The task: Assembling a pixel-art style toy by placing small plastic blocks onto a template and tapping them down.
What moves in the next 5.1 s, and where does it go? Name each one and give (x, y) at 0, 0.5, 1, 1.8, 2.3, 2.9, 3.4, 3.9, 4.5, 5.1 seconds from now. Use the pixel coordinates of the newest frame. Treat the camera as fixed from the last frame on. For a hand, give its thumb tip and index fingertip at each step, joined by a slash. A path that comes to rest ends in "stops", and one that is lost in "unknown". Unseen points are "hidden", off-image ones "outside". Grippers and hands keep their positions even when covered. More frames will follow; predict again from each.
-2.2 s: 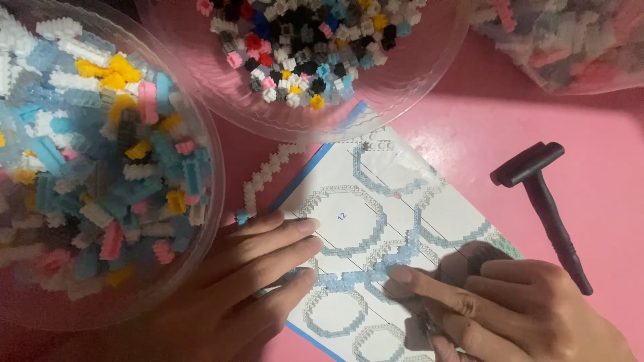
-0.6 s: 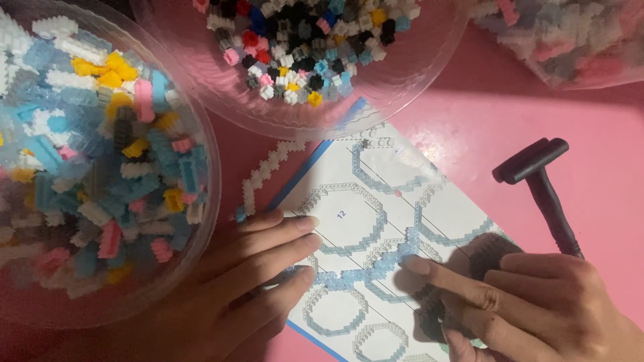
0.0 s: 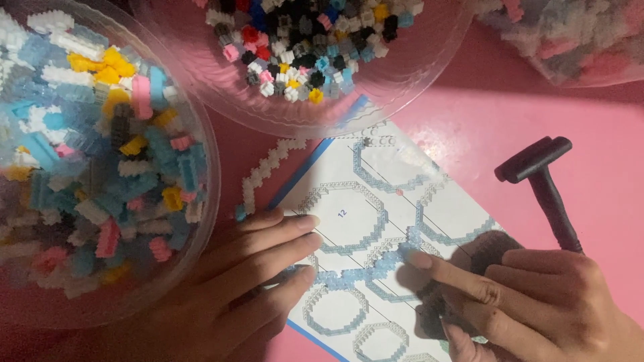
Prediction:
translucent pale blue block: hidden (464, 298) (434, 237) (442, 246) (431, 241) (429, 238) (426, 239) stops
left hand: (290, 317)/(315, 282) (295, 330)/(315, 280) (294, 312)/(312, 280) outside/(420, 259) (400, 359)/(419, 260) outside/(422, 259) (380, 351)/(407, 260) (379, 357)/(415, 257) outside/(415, 323) (376, 329)/(413, 286)
right hand: (446, 320)/(463, 305) (452, 315)/(463, 293) (425, 271)/(444, 219) (438, 271)/(448, 229) (435, 266)/(444, 231) (436, 266)/(438, 226) (433, 243)/(453, 231) (455, 274)/(450, 249) (483, 260)/(487, 203) (482, 237)/(470, 230)

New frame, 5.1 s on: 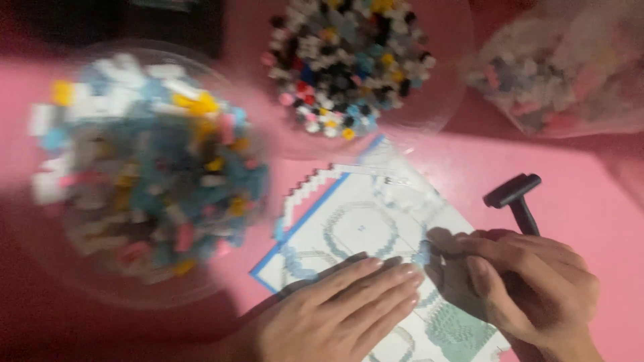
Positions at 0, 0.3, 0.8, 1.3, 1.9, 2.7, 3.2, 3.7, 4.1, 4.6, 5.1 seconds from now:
opaque turquoise block: hidden hidden hidden hidden (452, 256) (432, 244) stops
left hand: (389, 329)/(418, 294) (390, 356)/(432, 294) (373, 336)/(401, 299) outside/(381, 326) (378, 361)/(415, 341) (398, 342)/(417, 302) (398, 347)/(419, 304) (398, 338)/(418, 302) (396, 345)/(416, 302) (396, 341)/(418, 303) (401, 328)/(419, 296)
right hand: (473, 254)/(464, 250) (403, 274)/(417, 264) (256, 208)/(292, 179) (260, 165)/(282, 161) (468, 265)/(456, 248) (457, 269)/(441, 236) (442, 271)/(440, 235) (438, 266)/(441, 241) (433, 265)/(439, 237) stops

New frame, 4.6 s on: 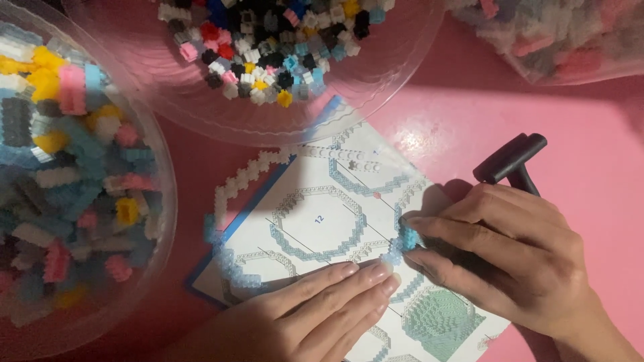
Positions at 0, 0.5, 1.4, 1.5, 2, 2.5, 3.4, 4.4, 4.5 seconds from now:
opaque turquoise block: (409, 236) (402, 240) (405, 239) (411, 238) (427, 234) (427, 234) (417, 230) (402, 234) (398, 227)
left hand: (365, 347)/(391, 300) (367, 337)/(391, 293) (362, 352)/(385, 297) (364, 347)/(388, 298) (365, 344)/(388, 298) (361, 337)/(388, 297) (363, 339)/(391, 297) (357, 350)/(387, 295) (353, 353)/(389, 292)
right hand: (412, 255)/(414, 223) (409, 261)/(417, 219) (417, 264)/(409, 218) (417, 260)/(406, 194) (412, 262)/(415, 214) (410, 261)/(423, 225) (409, 263)/(419, 222) (416, 266)/(410, 240) (416, 261)/(423, 246)

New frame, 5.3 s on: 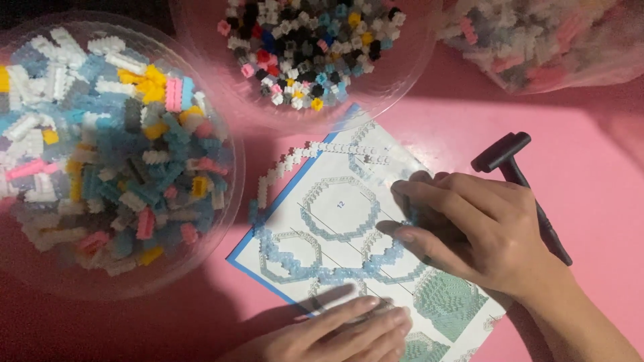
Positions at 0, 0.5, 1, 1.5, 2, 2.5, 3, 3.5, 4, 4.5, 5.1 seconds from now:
blue and white block ring: (330, 274) (338, 270) (331, 262) (328, 266) (328, 266) (328, 266) (328, 266) (328, 266) (328, 266) (340, 257) (349, 256)
opaque turquoise block: (414, 214) (414, 214) (414, 214) (414, 214) (414, 214) (414, 214) (414, 214) (414, 214) (414, 214) (408, 178) (420, 187)
left hand: (373, 347)/(406, 328) (325, 334)/(336, 292) (328, 336)/(327, 280) (310, 321)/(334, 308) (318, 318)/(317, 269) (277, 315)/(326, 307) (329, 338)/(323, 281) (327, 325)/(315, 269) (323, 326)/(334, 291) (304, 316)/(322, 315) (329, 334)/(327, 294)
right hand: (394, 232)/(403, 191) (423, 236)/(417, 200) (369, 304)/(344, 264) (372, 299)/(350, 262) (362, 302)/(341, 266) (362, 286)/(350, 267) (356, 289)/(341, 269) (360, 293)/(340, 256) (384, 253)/(368, 264) (382, 252)/(382, 226) (394, 256)/(394, 231)

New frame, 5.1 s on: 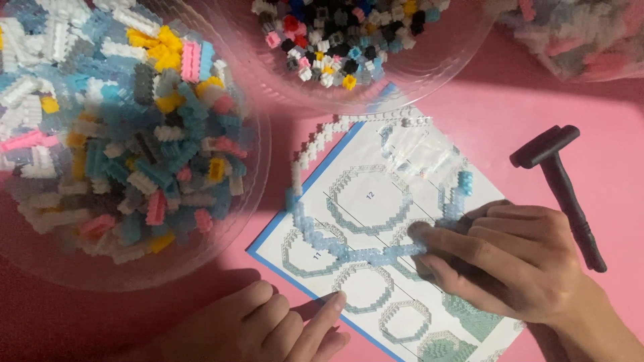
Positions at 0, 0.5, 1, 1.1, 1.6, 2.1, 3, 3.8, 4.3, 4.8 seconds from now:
blue and white block ring: (370, 254) (386, 264) (387, 250) (388, 250) (365, 256) (351, 259) (347, 267) (346, 266) (352, 268) (352, 268)
opaque turquoise block: (465, 183) (479, 190) (486, 187) (487, 187) (459, 200) (431, 182) (439, 197) stops
left hand: (345, 336)/(344, 294) (346, 340)/(338, 300) (343, 338)/(337, 298) (345, 339)/(339, 297) (339, 326)/(356, 274) (339, 314)/(332, 255) (336, 307)/(336, 261) (336, 307)/(337, 260) (337, 307)/(333, 258) (335, 302)/(334, 262)
right hand: (422, 257)/(423, 230) (443, 261)/(445, 243) (437, 256)/(450, 236) (432, 256)/(444, 231) (402, 261)/(399, 241) (394, 250)/(393, 239) (394, 286)/(368, 254) (395, 263)/(360, 250) (403, 259)/(374, 248) (409, 251)/(396, 248)

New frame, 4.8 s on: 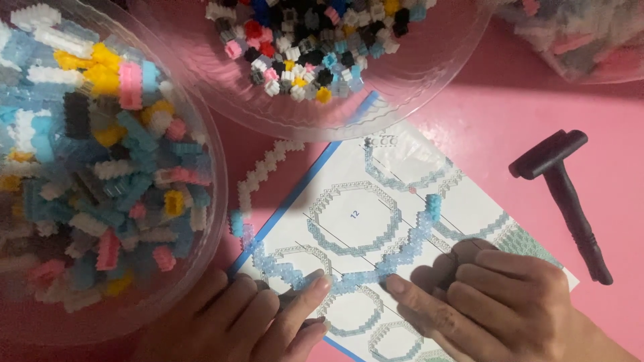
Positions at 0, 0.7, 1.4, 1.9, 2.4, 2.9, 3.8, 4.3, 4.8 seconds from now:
right hand: (405, 269)/(389, 269) (413, 260)/(387, 258) (424, 250)/(405, 261) (423, 265)/(411, 253) (421, 264)/(424, 253) (426, 266)/(415, 246) (431, 253)/(427, 239) (434, 221)/(443, 205) (444, 224)/(445, 206)

